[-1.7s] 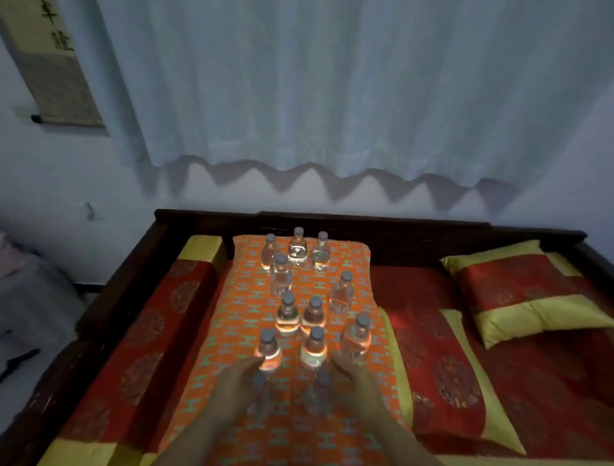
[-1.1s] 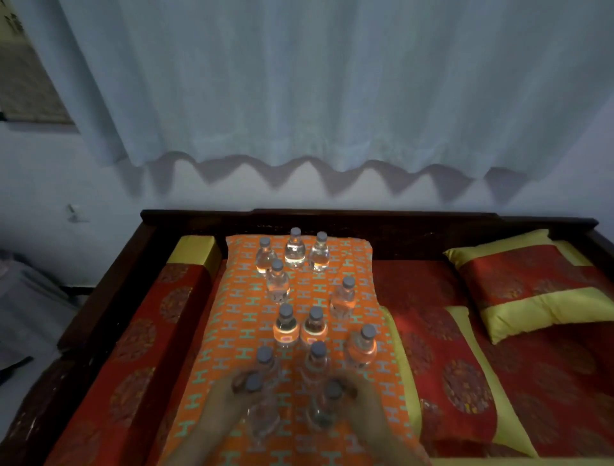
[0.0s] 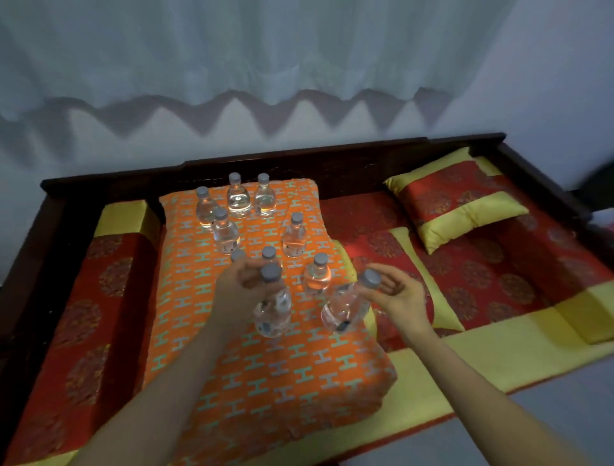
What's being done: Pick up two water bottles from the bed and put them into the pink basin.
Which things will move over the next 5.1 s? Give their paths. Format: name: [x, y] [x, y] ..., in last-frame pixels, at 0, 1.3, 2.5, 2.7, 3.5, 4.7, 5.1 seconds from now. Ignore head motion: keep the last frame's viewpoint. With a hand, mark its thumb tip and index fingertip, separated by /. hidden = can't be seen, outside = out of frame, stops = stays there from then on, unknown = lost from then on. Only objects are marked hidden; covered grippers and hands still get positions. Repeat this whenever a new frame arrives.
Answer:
small clear water bottle with gray cap: [273, 306] outside outside outside outside outside outside
small clear water bottle with gray cap: [348, 304] outside outside outside outside outside outside
left hand: [279, 289]/[267, 268] outside outside outside outside outside outside
right hand: [357, 295]/[366, 268] outside outside outside outside outside outside

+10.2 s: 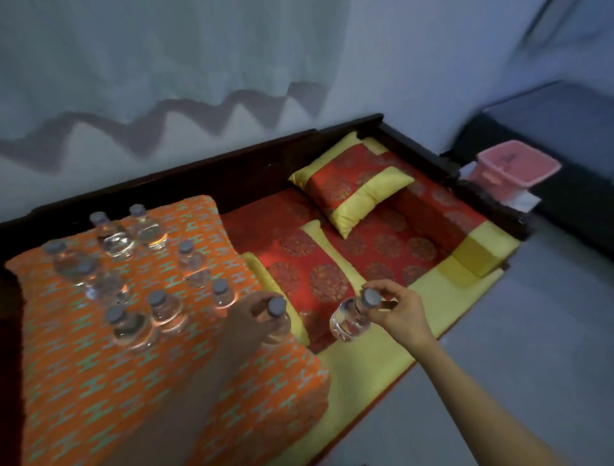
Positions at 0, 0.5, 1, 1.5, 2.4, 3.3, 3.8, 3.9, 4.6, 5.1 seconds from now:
small clear water bottle with gray cap: [275, 322] [468, 322] [603, 272] outside outside [543, 144] [524, 156] [521, 157] [513, 159] [513, 160]
small clear water bottle with gray cap: [353, 316] [569, 342] outside outside outside [570, 136] [544, 152] [541, 154] [536, 162] [537, 162]
left hand: [282, 324]/[282, 302] [470, 325]/[472, 302] [598, 273]/outside outside [611, 156]/outside [539, 148]/[534, 142] [521, 162]/[520, 155] [518, 163]/[517, 157] [511, 165]/[508, 159] [512, 166]/[509, 161]
right hand: [363, 309]/[364, 291] [578, 342]/[580, 318] outside outside outside [565, 140]/[565, 133] [541, 157]/[538, 150] [538, 157]/[534, 154] [538, 168]/[534, 164] [541, 168]/[537, 165]

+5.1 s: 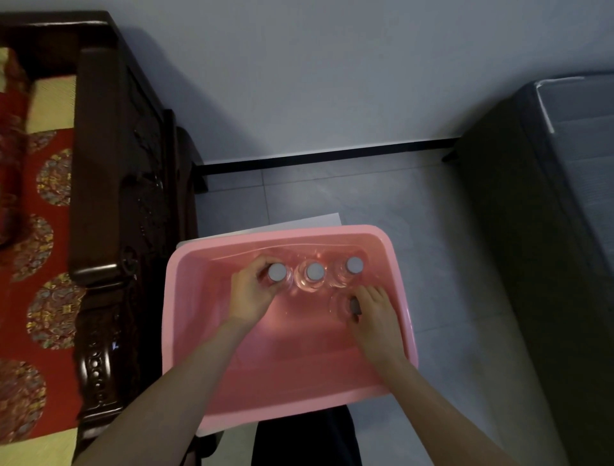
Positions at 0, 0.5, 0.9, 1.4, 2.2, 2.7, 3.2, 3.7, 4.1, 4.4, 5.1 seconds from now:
left hand: [288, 283]/[284, 267] [283, 284]/[279, 266] [263, 229]/[259, 206] unknown
right hand: [363, 320]/[353, 310] [357, 312]/[351, 297] [358, 256]/[372, 224] unknown

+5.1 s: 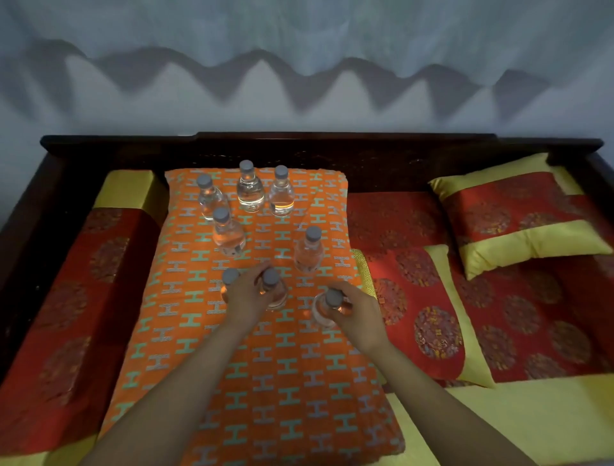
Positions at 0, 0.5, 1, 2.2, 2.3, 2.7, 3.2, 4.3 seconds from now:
small clear water bottle with gray cap: [273, 288] [273, 296] [310, 290] outside outside outside outside outside
small clear water bottle with gray cap: [328, 306] [331, 311] [370, 315] outside outside outside outside outside
left hand: [280, 287]/[271, 260] [281, 292]/[273, 269] [320, 287]/[313, 259] outside outside outside outside outside
right hand: [324, 305]/[325, 281] [330, 310]/[335, 289] [380, 309]/[392, 290] outside outside outside outside outside

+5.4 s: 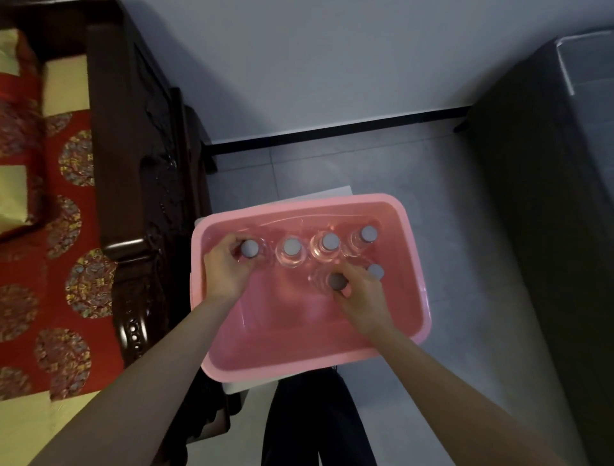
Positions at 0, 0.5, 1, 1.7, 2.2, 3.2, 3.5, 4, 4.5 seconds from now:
small clear water bottle with gray cap: [331, 281] [331, 280] [331, 282] [385, 460] hidden hidden hidden hidden hidden
left hand: [262, 259]/[256, 241] [268, 259]/[260, 245] [266, 251]/[259, 229] unknown
right hand: [341, 293]/[332, 279] [341, 291]/[331, 275] [332, 283]/[332, 263] outside unknown

